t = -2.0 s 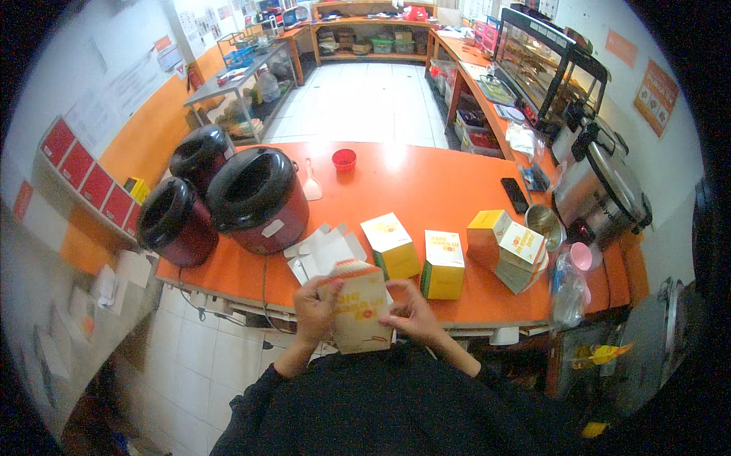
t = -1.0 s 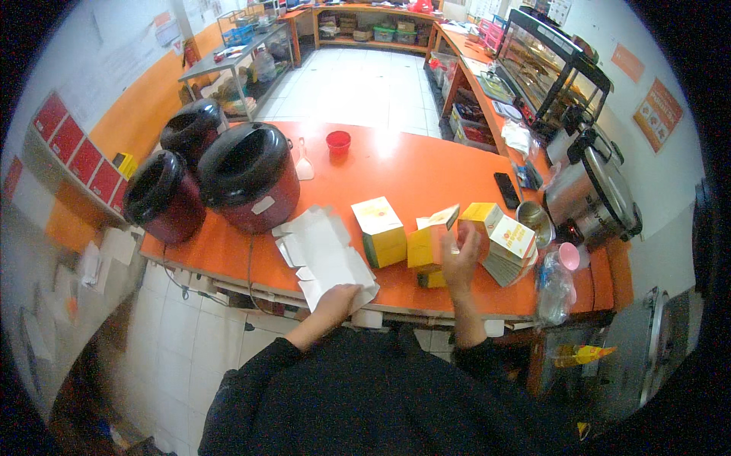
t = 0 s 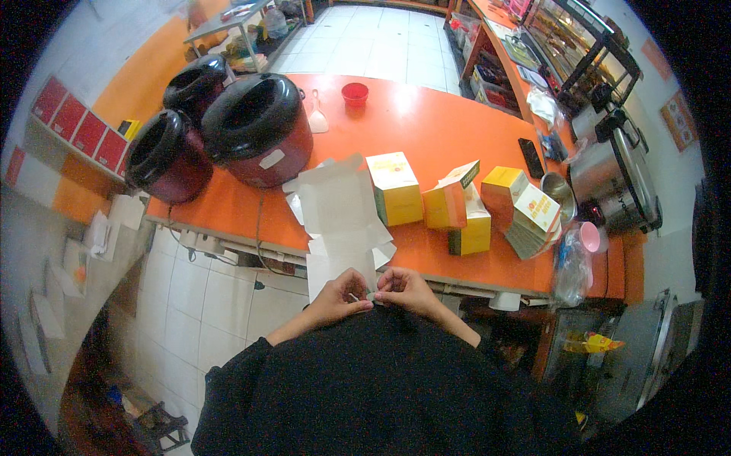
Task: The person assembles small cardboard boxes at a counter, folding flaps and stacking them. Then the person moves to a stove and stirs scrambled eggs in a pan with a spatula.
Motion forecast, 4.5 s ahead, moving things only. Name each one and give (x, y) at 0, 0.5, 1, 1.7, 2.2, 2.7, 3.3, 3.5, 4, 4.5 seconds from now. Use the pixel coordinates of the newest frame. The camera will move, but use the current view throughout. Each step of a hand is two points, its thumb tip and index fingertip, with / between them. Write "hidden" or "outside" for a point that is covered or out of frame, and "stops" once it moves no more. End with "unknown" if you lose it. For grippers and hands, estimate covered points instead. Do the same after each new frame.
yellow and orange cardboard food box: (344, 230) (349, 239) (312, 236) (275, 252) (298, 221) (300, 269) (302, 263) (313, 260) (338, 250) (351, 264)
left hand: (371, 304)/(364, 290) (358, 271)/(359, 261) (349, 247)/(340, 230) (371, 275)/(361, 251) (351, 267)/(351, 260) (333, 238)/(330, 235) (359, 262)/(356, 255) (356, 260)/(350, 252) (374, 266)/(377, 223) (372, 256)/(373, 245)
right hand: (376, 296)/(378, 288) (371, 260)/(379, 261) (372, 249)/(373, 248) (356, 261)/(359, 220) (407, 215)/(402, 208) (362, 253)/(368, 246) (375, 257)/(379, 254) (371, 265)/(371, 251) (382, 241)/(390, 215) (379, 252)/(383, 246)

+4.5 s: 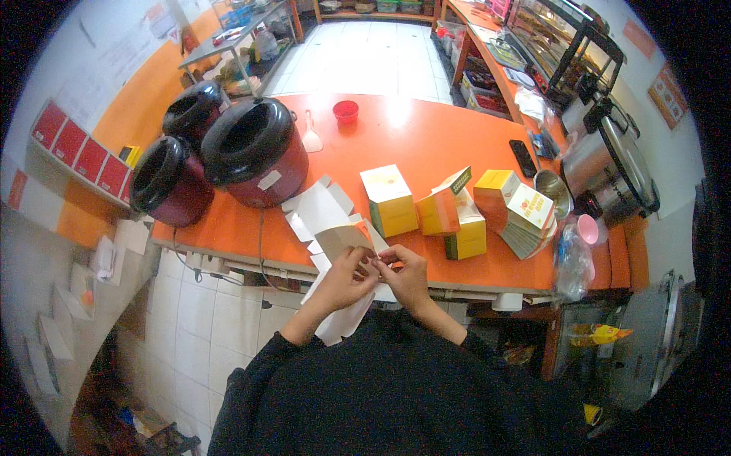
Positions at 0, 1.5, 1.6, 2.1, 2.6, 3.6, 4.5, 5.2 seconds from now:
yellow and orange cardboard food box: (344, 271) (349, 264) (346, 256) (352, 273) (337, 280) (334, 273) (342, 249) (343, 239)
left hand: (370, 266)/(370, 256) (365, 273)/(362, 264) (363, 263)/(363, 254) (376, 330)/(390, 322) (372, 321)/(367, 308) (369, 318)/(371, 310) (360, 251)/(356, 250) (355, 258)/(352, 255)
right hand: (377, 262)/(381, 256) (372, 274)/(376, 273) (374, 271)/(379, 265) (379, 288)/(384, 266) (385, 308)/(390, 302) (374, 316)/(385, 306) (376, 253)/(384, 251) (372, 267)/(371, 257)

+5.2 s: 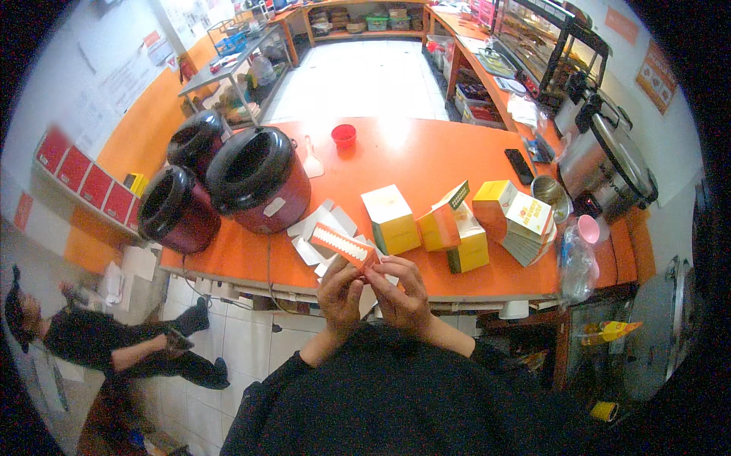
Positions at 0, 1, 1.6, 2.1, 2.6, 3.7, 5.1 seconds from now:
yellow and orange cardboard food box: (345, 260) (349, 283) (325, 229) hidden hidden outside outside
left hand: (359, 278)/(356, 275) (339, 278)/(336, 261) (350, 223)/(342, 214) (603, 428)/(611, 423) outside stops
right hand: (375, 285)/(374, 275) (384, 305)/(380, 285) (448, 333)/(467, 306) outside outside unknown

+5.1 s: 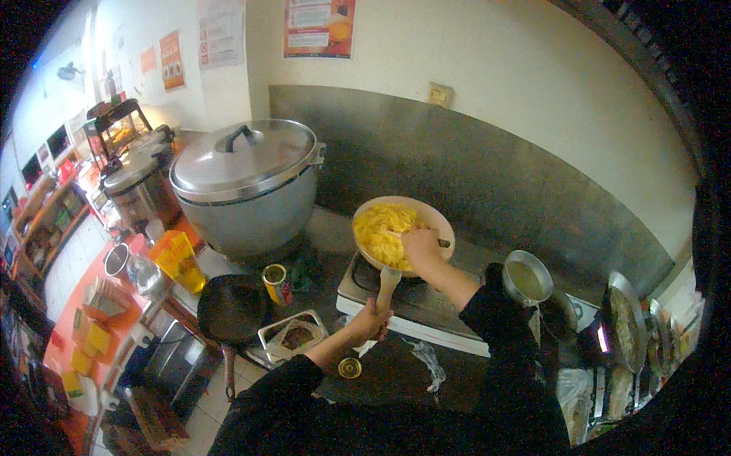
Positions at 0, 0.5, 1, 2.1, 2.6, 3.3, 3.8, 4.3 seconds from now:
pink spatula with wooden handle: (408, 237) (462, 223) (401, 246) (398, 247) (429, 230) (452, 219) (421, 218) (437, 237)
left hand: (391, 311)/(384, 309) (394, 311)/(386, 309) (387, 315)/(379, 308) (394, 315)/(383, 305) (390, 312)/(376, 296) (391, 318)/(383, 312) (386, 319)/(376, 307) (384, 318)/(375, 306)
right hand: (411, 243)/(412, 241) (463, 222)/(462, 220) (420, 248)/(419, 247) (398, 251)/(401, 251) (437, 231)/(442, 236) (452, 221)/(459, 216) (430, 223)/(431, 216) (458, 245)/(457, 240)

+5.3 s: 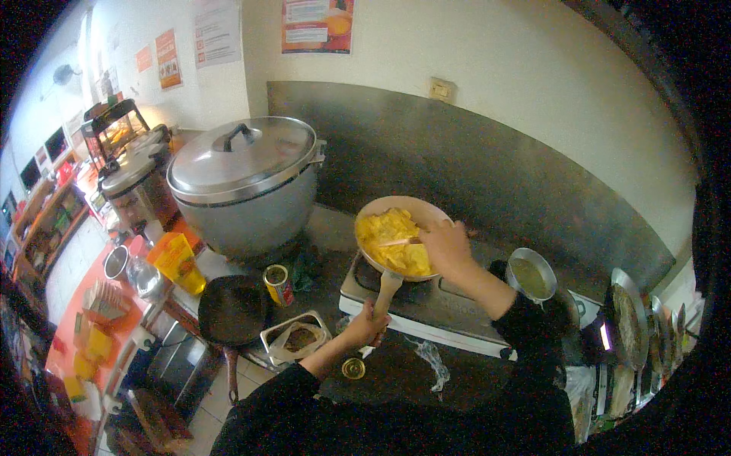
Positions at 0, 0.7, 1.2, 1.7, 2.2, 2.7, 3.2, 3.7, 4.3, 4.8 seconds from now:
pink spatula with wooden handle: (411, 241) (410, 234) (443, 215) (440, 206) (420, 214) (439, 246) (378, 243) (425, 224) stops
right hand: (429, 235)/(428, 233) (416, 239)/(419, 241) (450, 223)/(457, 222) (451, 199)/(452, 201) (428, 208)/(427, 208) (463, 244)/(459, 238) (383, 254)/(386, 249) (432, 225)/(438, 223) (445, 224)/(449, 224) (440, 229)/(444, 227)

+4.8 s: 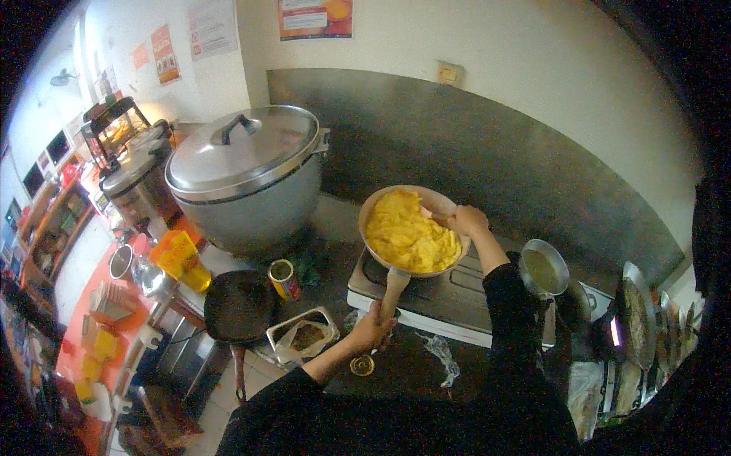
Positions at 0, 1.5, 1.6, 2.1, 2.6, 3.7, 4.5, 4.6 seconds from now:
pink spatula with wooden handle: (441, 218) (431, 235) (450, 222) (440, 229) (451, 217) (437, 231) (418, 243) (420, 240)
left hand: (396, 321)/(387, 307) (399, 308)/(391, 297) (398, 308)/(390, 295) (396, 306)/(389, 292) (399, 307)/(391, 295) stops
right hand: (451, 220)/(455, 218) (450, 238)/(454, 235) (467, 229)/(471, 226) (452, 237)/(457, 231) (466, 222)/(471, 218) (456, 229)/(459, 226) (444, 242)/(442, 241) (443, 241)/(442, 239)

